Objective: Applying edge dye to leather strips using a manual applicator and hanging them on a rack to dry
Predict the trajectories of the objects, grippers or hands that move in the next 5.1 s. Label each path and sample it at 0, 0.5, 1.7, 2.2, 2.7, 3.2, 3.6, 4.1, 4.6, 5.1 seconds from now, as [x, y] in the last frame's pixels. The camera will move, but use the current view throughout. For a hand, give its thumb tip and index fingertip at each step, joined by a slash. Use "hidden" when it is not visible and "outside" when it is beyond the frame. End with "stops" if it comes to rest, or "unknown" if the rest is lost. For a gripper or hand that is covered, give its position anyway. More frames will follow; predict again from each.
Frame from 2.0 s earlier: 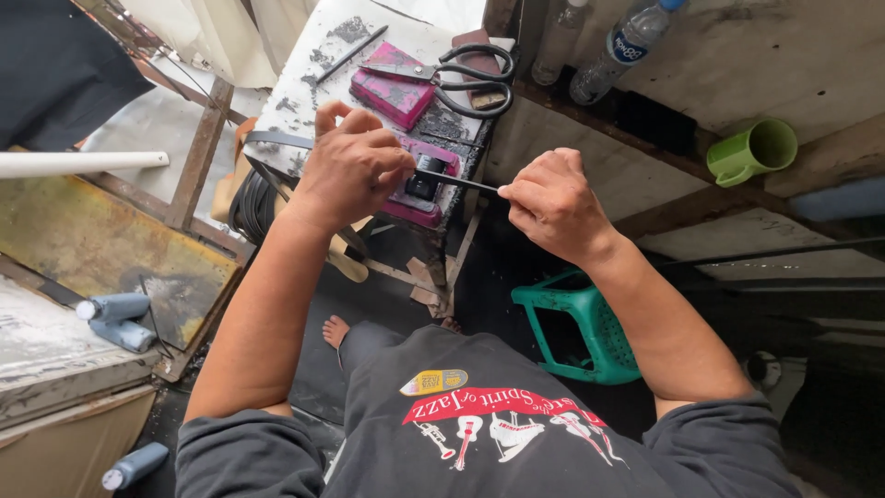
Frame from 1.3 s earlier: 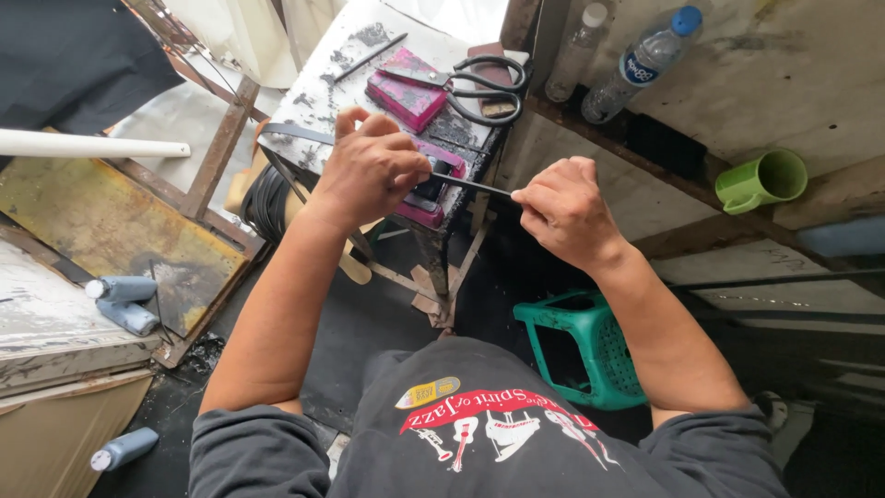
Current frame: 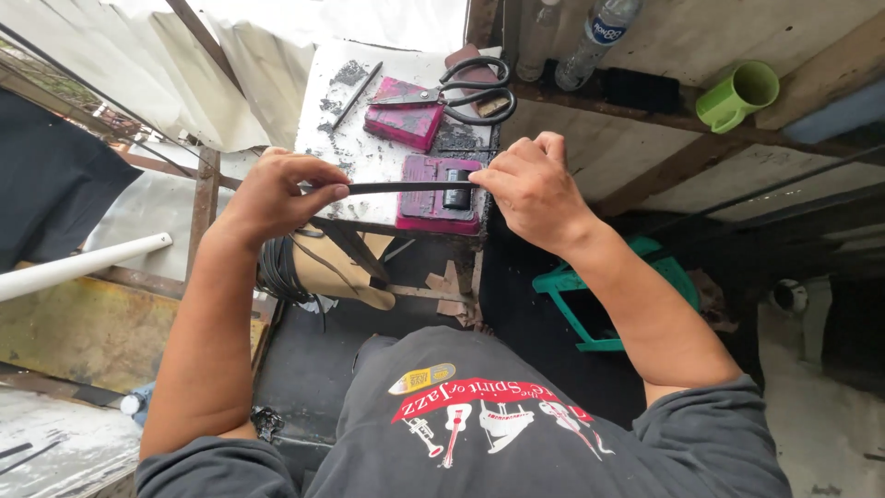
black leather strip: [404, 187] [400, 184] [495, 186] [470, 187] [414, 178] [435, 181] [484, 182] [499, 189] [471, 197] [447, 199]
left hand: [346, 190]/[350, 183] [349, 180]/[347, 178] [445, 182]/[442, 186] [448, 185]/[448, 182] [365, 172]/[361, 170] [390, 174]/[387, 174] [426, 177]/[424, 179] [450, 181]/[447, 180] [440, 203]/[447, 194] [373, 217]/[378, 209]
right hand: [484, 177]/[480, 182] [482, 180]/[468, 187] [580, 190]/[574, 191] [499, 186]/[497, 186] [482, 178]/[480, 182] [504, 181]/[501, 184] [549, 182]/[546, 187] [553, 189]/[549, 185] [502, 187]/[496, 189] [527, 179]/[519, 181]

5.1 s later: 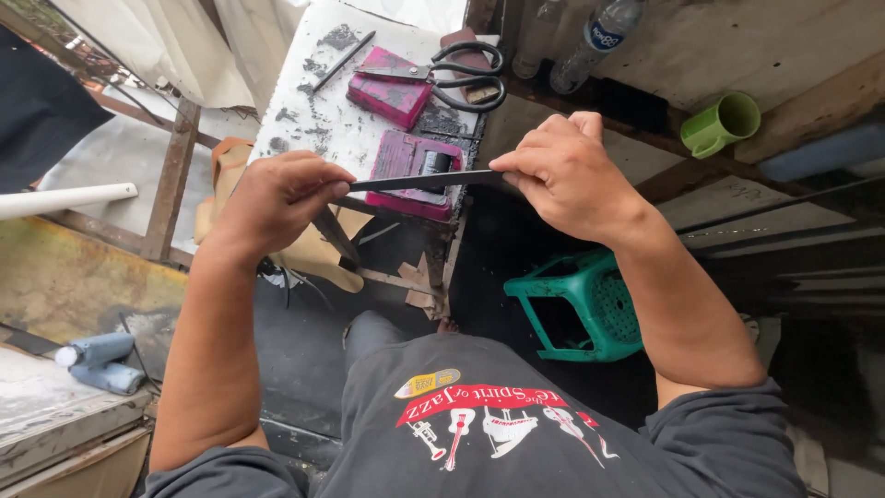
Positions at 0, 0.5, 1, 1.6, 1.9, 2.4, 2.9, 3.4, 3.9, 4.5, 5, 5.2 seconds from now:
black leather strip: [422, 180] [378, 162] [369, 158] [396, 164] [429, 173] [476, 179] [481, 190] [449, 184] [392, 144] [383, 119] [407, 114] [419, 108]
left hand: [343, 187]/[349, 180] [312, 154]/[308, 149] [309, 144]/[306, 141] [339, 146]/[332, 146] [378, 154]/[368, 158] [418, 163]/[409, 169] [436, 171]/[437, 171] [407, 187]/[417, 178] [306, 131]/[312, 131] [300, 90]/[304, 106] [329, 81]/[334, 97] [351, 79]/[352, 91]
right hand: [504, 171]/[497, 172] [461, 166]/[457, 165] [446, 170]/[441, 172] [477, 171]/[464, 177] [513, 179]/[503, 186] [553, 189]/[548, 194] [552, 190]/[532, 189] [498, 180]/[481, 181] [486, 153]/[476, 151] [473, 140]/[466, 137] [495, 142]/[488, 138] [498, 145]/[495, 141]

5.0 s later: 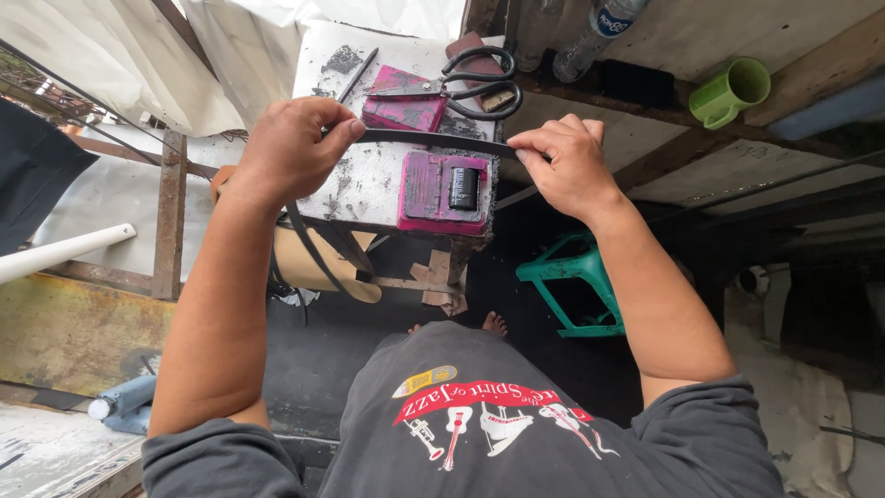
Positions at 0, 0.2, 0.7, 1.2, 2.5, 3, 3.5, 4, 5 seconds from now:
black leather strip: [431, 138] [441, 130] [451, 128] [451, 128] [383, 176] [423, 183] [453, 182] [494, 183] [547, 201]
left hand: [353, 120]/[359, 134] [375, 114]/[374, 125] [397, 105]/[385, 128] [398, 102]/[387, 124] [298, 161]/[297, 158] [347, 172]/[343, 173] [379, 169]/[373, 172] [419, 174]/[407, 178] [473, 194]/[468, 193]
right hand: [519, 151]/[512, 148] [520, 152]/[517, 148] [517, 161]/[512, 160] [514, 160]/[512, 161] [474, 181]/[466, 184] [519, 182]/[504, 188] [544, 185]/[535, 191] [581, 185]/[573, 191] [632, 200]/[629, 198]

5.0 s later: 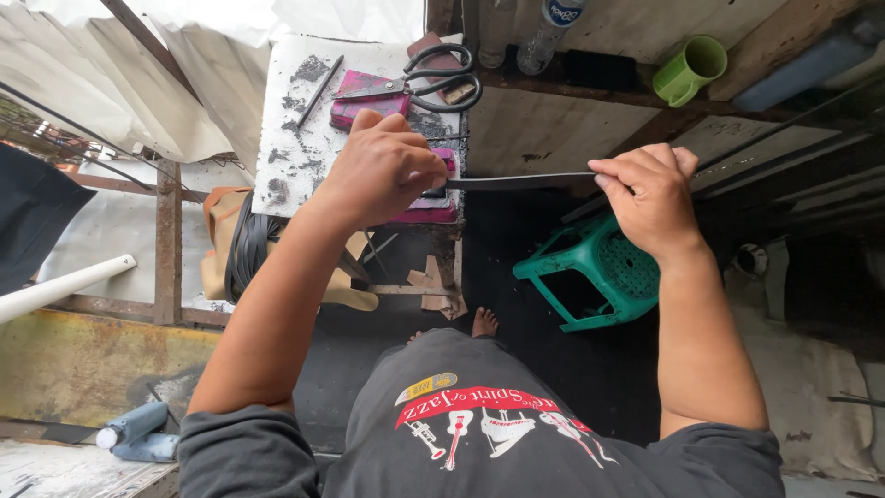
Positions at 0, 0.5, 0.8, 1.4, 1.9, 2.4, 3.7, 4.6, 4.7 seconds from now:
black leather strip: [514, 181] [517, 184] [522, 199] [427, 180] [399, 172] [411, 177] [509, 173] [477, 175] [467, 175]
left hand: [442, 180]/[437, 180] [454, 181]/[458, 193] [468, 196]/[468, 204] [328, 179]/[332, 167] [314, 170]/[314, 163] [326, 175]/[324, 174] [428, 176]/[426, 174] [442, 167]/[439, 165] [430, 171]/[427, 164]
right hand: [598, 174]/[594, 173] [609, 201]/[591, 201] [587, 200]/[559, 205] [527, 178]/[524, 177] [495, 174]/[484, 172] [505, 173]/[496, 175] [597, 174]/[591, 172] [524, 172]/[508, 177] [511, 172]/[501, 175]

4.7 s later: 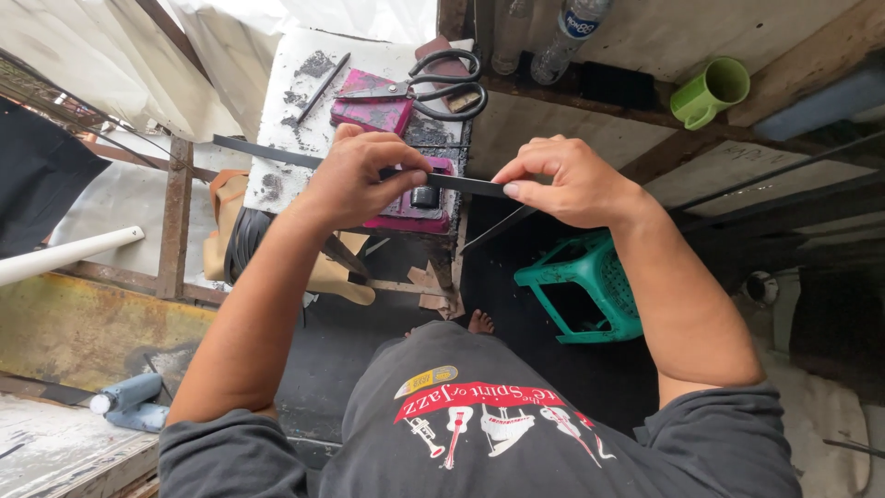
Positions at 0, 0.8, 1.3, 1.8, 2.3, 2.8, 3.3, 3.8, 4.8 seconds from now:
black leather strip: [465, 184] [412, 186] [471, 189] [494, 187] [464, 179] [386, 172] [402, 176] [478, 185] [496, 181]
left hand: [427, 178]/[425, 170] [357, 180]/[357, 178] [412, 184]/[410, 187] [432, 178]/[433, 176] [423, 176]/[424, 166] [309, 166]/[311, 160] [332, 168]/[333, 166] [407, 176]/[405, 178] [452, 173]/[449, 165]
right hand: [510, 186]/[500, 187] [478, 188]/[468, 188] [535, 189]/[529, 192] [557, 183]/[546, 184] [506, 179]/[494, 176] [463, 180]/[454, 175] [479, 179]/[472, 181] [554, 189]/[548, 193] [548, 179]/[529, 183]

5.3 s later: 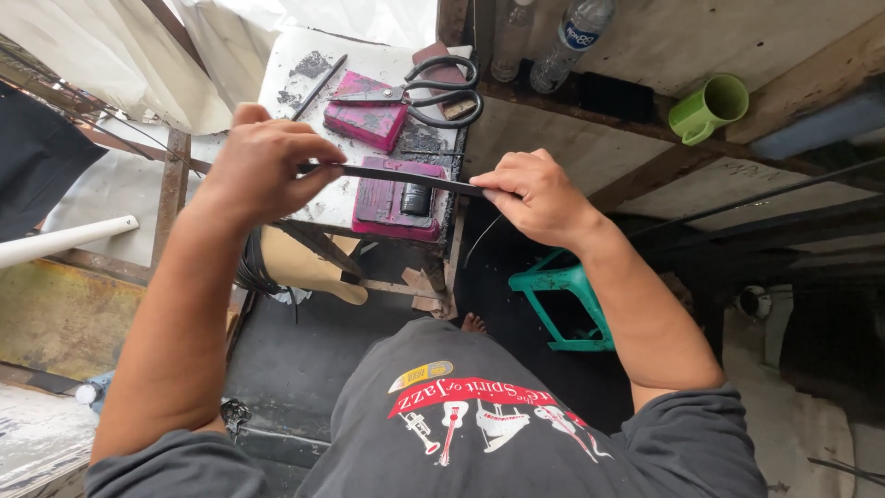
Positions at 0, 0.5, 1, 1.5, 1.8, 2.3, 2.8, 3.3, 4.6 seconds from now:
black leather strip: [409, 177] [373, 178] [434, 185] [490, 194] [502, 202] [496, 189] [441, 182] [393, 180] [470, 188]
left hand: [341, 170]/[342, 163] [294, 167]/[295, 165] [360, 175]/[358, 174] [412, 184]/[407, 186] [425, 185]/[421, 182] [446, 182]/[438, 176] [389, 176]/[386, 168] [339, 172]/[337, 171] [410, 182]/[410, 184]
right hand: [485, 192]/[475, 187] [458, 187]/[447, 185] [517, 193]/[506, 193] [567, 204]/[561, 203] [578, 204]/[567, 206] [555, 187]/[542, 198] [486, 188]/[482, 190] [452, 186]/[445, 181] [534, 191]/[525, 194]

